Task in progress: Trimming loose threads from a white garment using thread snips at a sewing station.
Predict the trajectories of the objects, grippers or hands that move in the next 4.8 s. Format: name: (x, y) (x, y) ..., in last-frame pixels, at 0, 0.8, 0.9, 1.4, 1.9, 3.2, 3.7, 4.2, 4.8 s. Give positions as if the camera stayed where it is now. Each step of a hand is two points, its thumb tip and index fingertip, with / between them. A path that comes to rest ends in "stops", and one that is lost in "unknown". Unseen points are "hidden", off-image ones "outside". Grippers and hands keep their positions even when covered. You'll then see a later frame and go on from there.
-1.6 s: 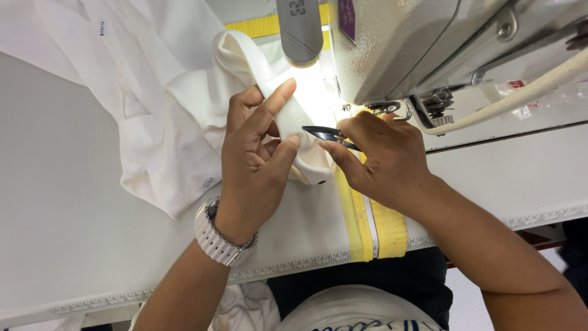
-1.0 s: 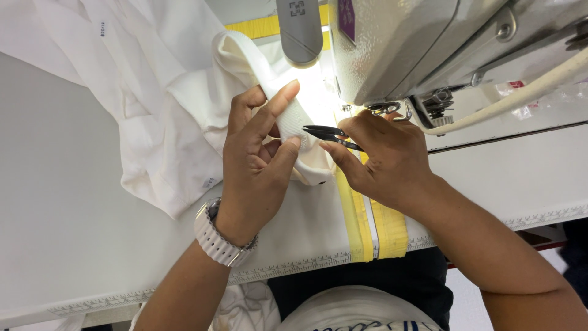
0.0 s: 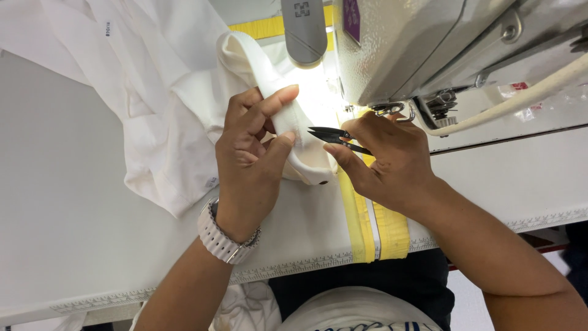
left hand: (290, 133)/(291, 90) (294, 131)/(291, 86) (294, 131)/(291, 85) (294, 131)/(290, 85) (295, 135)/(294, 89) (297, 138)/(298, 90) (296, 134)/(293, 85) (293, 125)/(291, 84) (290, 127)/(285, 78)

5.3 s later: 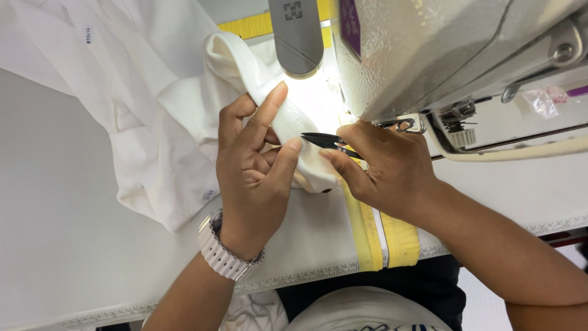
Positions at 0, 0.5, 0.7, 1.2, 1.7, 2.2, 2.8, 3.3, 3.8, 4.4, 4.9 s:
black thread snips: (334, 143) (339, 139) (335, 143) (338, 139) (341, 150) (347, 159) (346, 154) (346, 157) (335, 173) (352, 156) (332, 144)
left hand: (291, 141)/(282, 90) (293, 139)/(277, 89) (293, 141)/(279, 89) (294, 141)/(280, 89) (289, 139)/(284, 92) (302, 143)/(300, 104) (313, 147)/(305, 99) (313, 147)/(303, 98) (310, 145)/(300, 100) (296, 138)/(276, 87) (287, 135)/(266, 86)
right hand: (329, 153)/(347, 143) (333, 151)/(351, 149) (328, 154)/(348, 147) (332, 150)/(354, 148) (333, 163)/(345, 155) (334, 150)/(322, 144) (337, 151)/(331, 153) (330, 152)/(332, 154) (337, 149)/(325, 145) (337, 155)/(339, 149) (325, 161)/(338, 137)

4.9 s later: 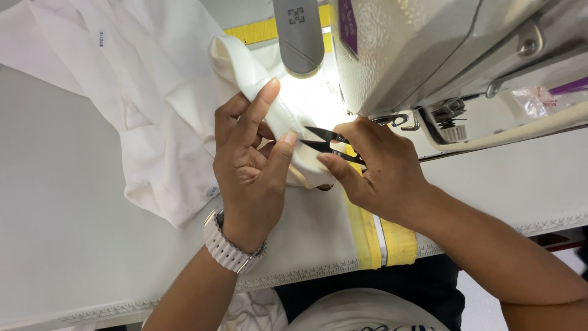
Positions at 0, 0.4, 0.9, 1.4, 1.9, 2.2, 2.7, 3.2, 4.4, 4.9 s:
black thread snips: (333, 143) (331, 144) (333, 144) (323, 187) (316, 190) (316, 190) (332, 143) stops
left hand: (290, 133)/(270, 87) (291, 136)/(277, 88) (292, 138)/(279, 88) (288, 128)/(267, 83) (277, 126)/(258, 76) (280, 137)/(259, 76) (290, 138)/(269, 79) (288, 141)/(271, 81) (287, 139)/(268, 80) (293, 142)/(276, 81)
right hand: (326, 159)/(338, 137) (326, 156)/(340, 147) (328, 155)/(342, 147) (304, 203)/(310, 165) (318, 177)/(314, 174) (318, 177)/(314, 174) (326, 156)/(342, 138) (326, 154)/(343, 139) (323, 152)/(342, 139) (326, 157)/(341, 139)

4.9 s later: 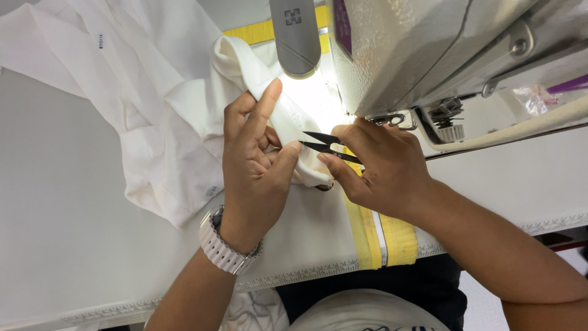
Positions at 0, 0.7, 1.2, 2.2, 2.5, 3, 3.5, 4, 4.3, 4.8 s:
left hand: (292, 142)/(275, 81) (294, 140)/(269, 83) (296, 141)/(274, 84) (296, 142)/(276, 85) (296, 143)/(278, 86) (296, 141)/(275, 84) (294, 140)/(279, 86) (289, 142)/(280, 90) stops
right hand: (326, 157)/(341, 139) (326, 154)/(344, 144) (326, 154)/(346, 145) (330, 149)/(352, 143) (330, 149)/(350, 143) (328, 154)/(350, 152) (330, 152)/(352, 149) stops

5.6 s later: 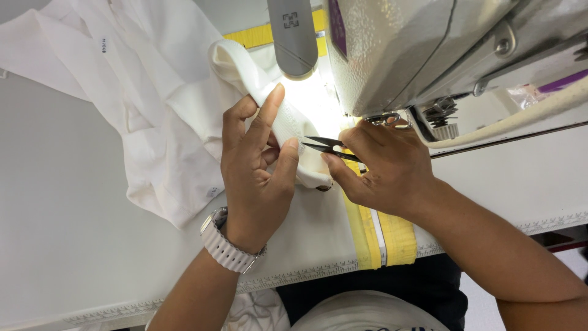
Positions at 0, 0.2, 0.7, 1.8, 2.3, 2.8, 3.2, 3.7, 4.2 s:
left hand: (288, 139)/(279, 92) (289, 139)/(280, 91) (294, 141)/(275, 88) (291, 138)/(262, 84) (289, 139)/(264, 84) (306, 148)/(295, 104) (306, 147)/(285, 93) (299, 148)/(281, 95) (304, 148)/(288, 97)
right hand: (327, 152)/(349, 149) (326, 152)/(349, 152) (327, 154)/(347, 154) (328, 155)/(342, 153) (329, 161)/(341, 149) (330, 149)/(328, 147) (331, 144)/(339, 156) (321, 153)/(325, 148) (338, 150)/(334, 151)

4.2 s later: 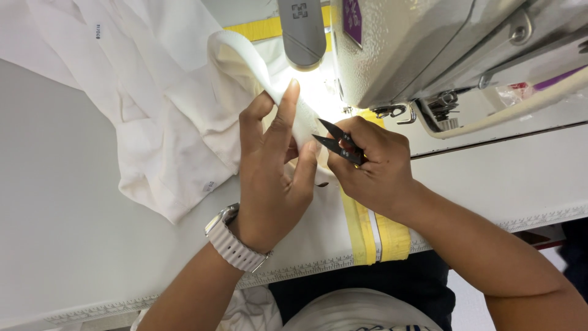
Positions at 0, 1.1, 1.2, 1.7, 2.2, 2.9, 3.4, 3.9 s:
black thread snips: (341, 143) (351, 135) (346, 133) (333, 138) (336, 138) (329, 141) (336, 140) (312, 182)
left hand: (306, 141)/(293, 88) (299, 139)/(279, 81) (297, 138)/(275, 78) (293, 135)/(268, 75) (297, 139)/(274, 78) (292, 131)/(263, 76) (283, 128)/(261, 73) (282, 123)/(263, 74)
right hand: (338, 145)/(335, 145) (334, 139)/(341, 153) (328, 149)/(346, 142) (323, 149)/(337, 143) (329, 146)/(338, 144) (323, 153)/(332, 144) (334, 153)/(328, 128) (310, 186)/(303, 166)

